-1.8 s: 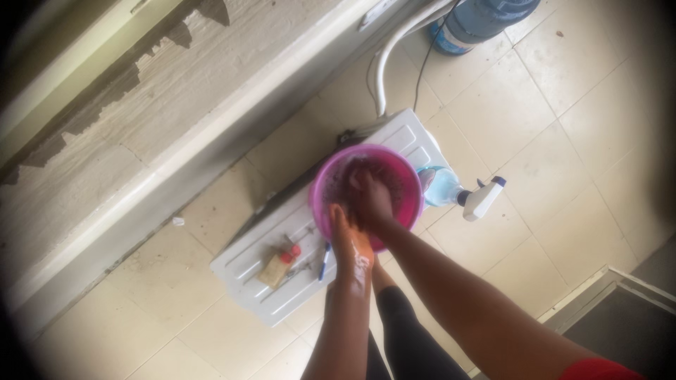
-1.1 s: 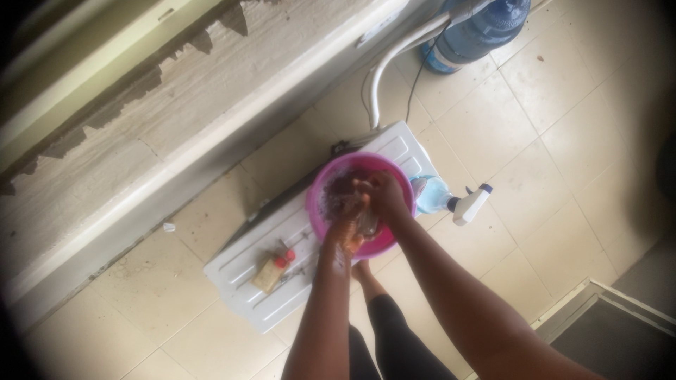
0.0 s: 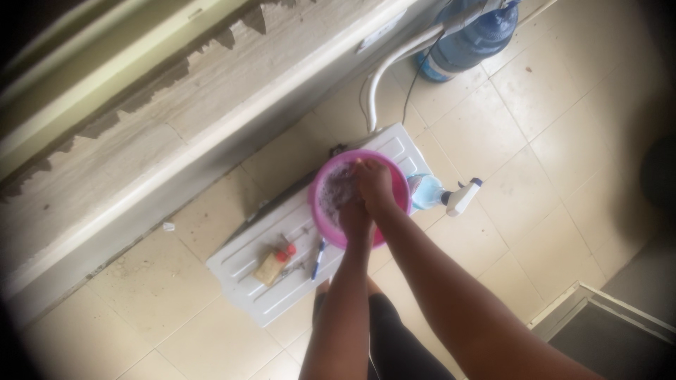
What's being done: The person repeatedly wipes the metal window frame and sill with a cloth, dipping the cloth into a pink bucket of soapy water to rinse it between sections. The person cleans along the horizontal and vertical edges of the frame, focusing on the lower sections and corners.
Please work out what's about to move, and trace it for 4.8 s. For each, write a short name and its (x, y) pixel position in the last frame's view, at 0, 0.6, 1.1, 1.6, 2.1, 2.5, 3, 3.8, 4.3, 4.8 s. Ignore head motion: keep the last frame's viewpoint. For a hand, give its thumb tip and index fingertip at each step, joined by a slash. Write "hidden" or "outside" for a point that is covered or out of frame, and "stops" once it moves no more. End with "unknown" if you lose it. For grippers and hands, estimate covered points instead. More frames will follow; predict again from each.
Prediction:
small off-white cleaning cloth: hidden hidden (382, 202) (520, 322) outside (69, 331) (104, 111) outside outside outside
left hand: (368, 200)/(361, 206) (365, 205)/(362, 205) (395, 234)/(366, 193) outside/(343, 342) outside/(279, 367) (9, 321)/(45, 278) (11, 83)/outside outside outside outside
right hand: (360, 168)/(354, 168) (367, 166)/(363, 171) (373, 214)/(372, 208) (528, 329)/(522, 309) outside (75, 360)/(89, 301) (70, 117)/(130, 76) outside outside outside

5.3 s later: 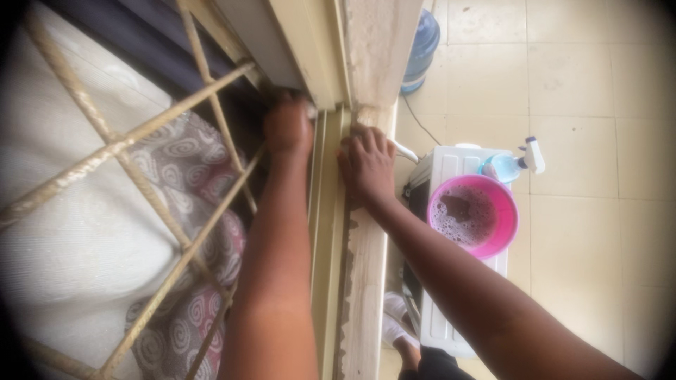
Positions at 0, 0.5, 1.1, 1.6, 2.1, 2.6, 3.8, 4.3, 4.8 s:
small off-white cleaning cloth: (309, 110) (317, 105) (290, 105) (321, 100) (325, 100) (325, 104) (317, 110) (311, 129) (284, 213)
left hand: (300, 115)/(301, 110) (314, 109)/(305, 104) (285, 103)/(268, 79) (328, 121)/(322, 103) (308, 106)/(318, 94) (318, 107)/(323, 92) (310, 112)/(325, 101) (315, 143)/(329, 128) (297, 237)/(308, 219)
right hand: (339, 155)/(348, 143) (342, 153)/(351, 141) (342, 147)/(350, 135) (350, 147)/(358, 131) (351, 149)/(359, 136) (349, 147)/(359, 132) (348, 149)/(357, 137) (352, 147)/(361, 140) (359, 140)/(366, 133)

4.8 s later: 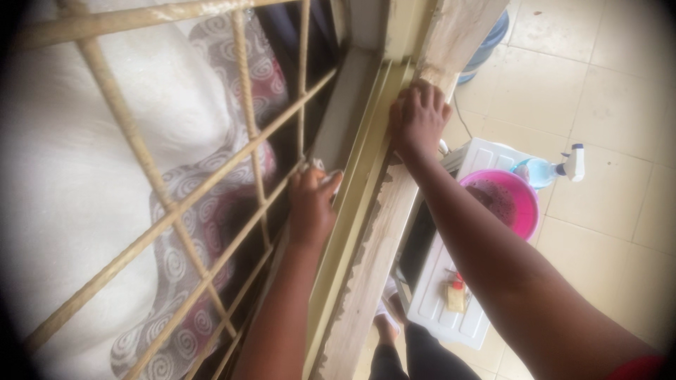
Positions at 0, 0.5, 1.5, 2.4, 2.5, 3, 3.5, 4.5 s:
small off-white cleaning cloth: (318, 169) (332, 167) (338, 125) (312, 179) (311, 173) (313, 164) (303, 206) (286, 280)
left hand: (328, 194)/(341, 176) (338, 181)/(343, 165) (340, 131)/(347, 120) (308, 179)/(307, 176) (308, 174)/(305, 171) (310, 164)/(308, 164) (305, 209)/(304, 210) (282, 302)/(278, 281)
right hand: (396, 102)/(403, 97) (399, 106)/(405, 102) (400, 99)/(404, 96) (400, 94)/(405, 93) (401, 95)/(406, 94) (409, 90)/(412, 89) (429, 93)/(432, 93) (301, 292)/(297, 263)

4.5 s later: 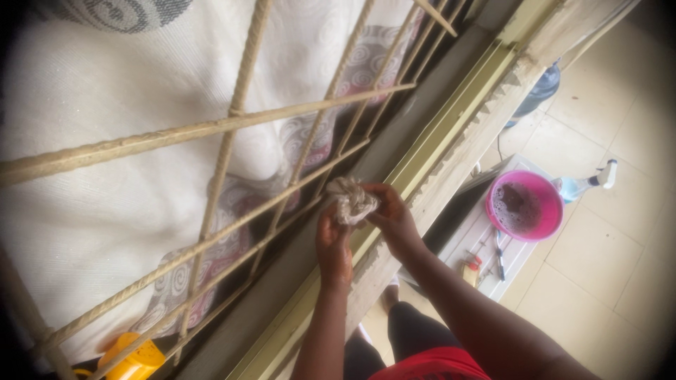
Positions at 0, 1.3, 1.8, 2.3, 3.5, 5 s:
small off-white cleaning cloth: (353, 201) (376, 133) (327, 196) (356, 190) (292, 235) (364, 159)
left hand: (350, 217)/(342, 201) (294, 231)/(295, 225) (302, 229)/(304, 223) (280, 265)/(284, 261) (228, 291)/(230, 285) (284, 245)/(286, 241)
right hand: (363, 215)/(364, 190) (371, 135)/(371, 137) (326, 200)/(324, 199) (341, 205)/(336, 197) (286, 251)/(280, 247) (365, 148)/(358, 150)

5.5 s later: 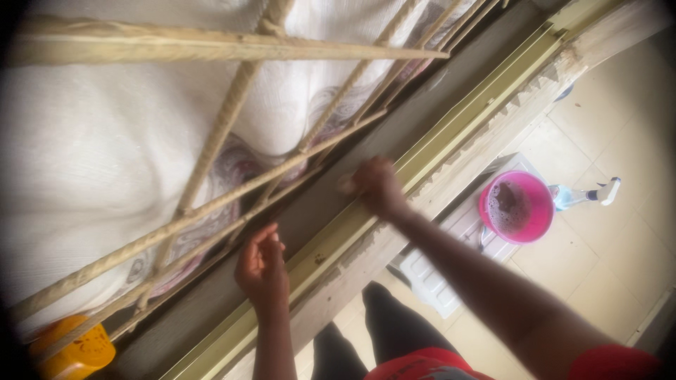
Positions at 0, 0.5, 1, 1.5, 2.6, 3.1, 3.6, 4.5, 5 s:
small off-white cleaning cloth: (349, 186) (382, 174) (311, 225) (339, 203) (226, 312) (221, 315) outside outside (556, 260)
left hand: (272, 234)/(274, 229) (251, 249)/(255, 245) (232, 259)/(233, 253) (216, 279)/(218, 272) outside outside outside (523, 371)/(523, 362) (513, 266)/(504, 256)
right hand: (352, 180)/(352, 185) (383, 162)/(378, 168) (318, 224)/(310, 227) (343, 197)/(340, 207) (236, 324)/(222, 315) (220, 334)/(207, 323) outside outside/(608, 363) (582, 259)/(568, 247)

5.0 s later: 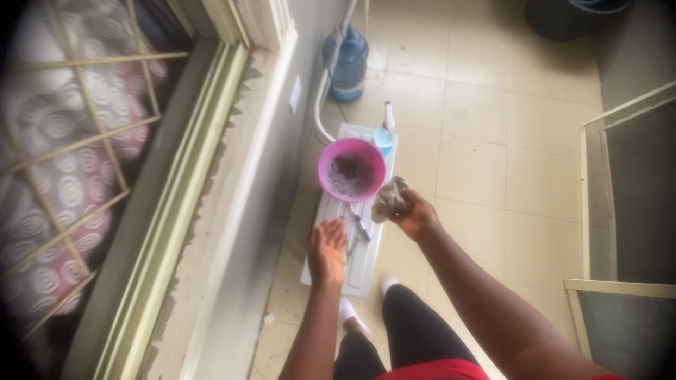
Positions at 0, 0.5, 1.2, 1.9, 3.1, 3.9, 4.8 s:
small off-white cleaning cloth: (390, 199) (359, 172) (366, 181) (367, 175) (365, 172) (238, 78) (254, 85)
left hand: (315, 227)/(328, 220) (346, 183)/(345, 187) (362, 176)/(365, 177) (352, 172)/(364, 174) (356, 165)/(346, 177) (272, 207)/(264, 188) (274, 210)/(272, 194)
right hand: (409, 187)/(394, 182) (353, 175)/(351, 164) (365, 170)/(362, 175) (368, 174)/(359, 173) (364, 173)/(364, 175) (238, 76)/(230, 76) (244, 83)/(252, 80)

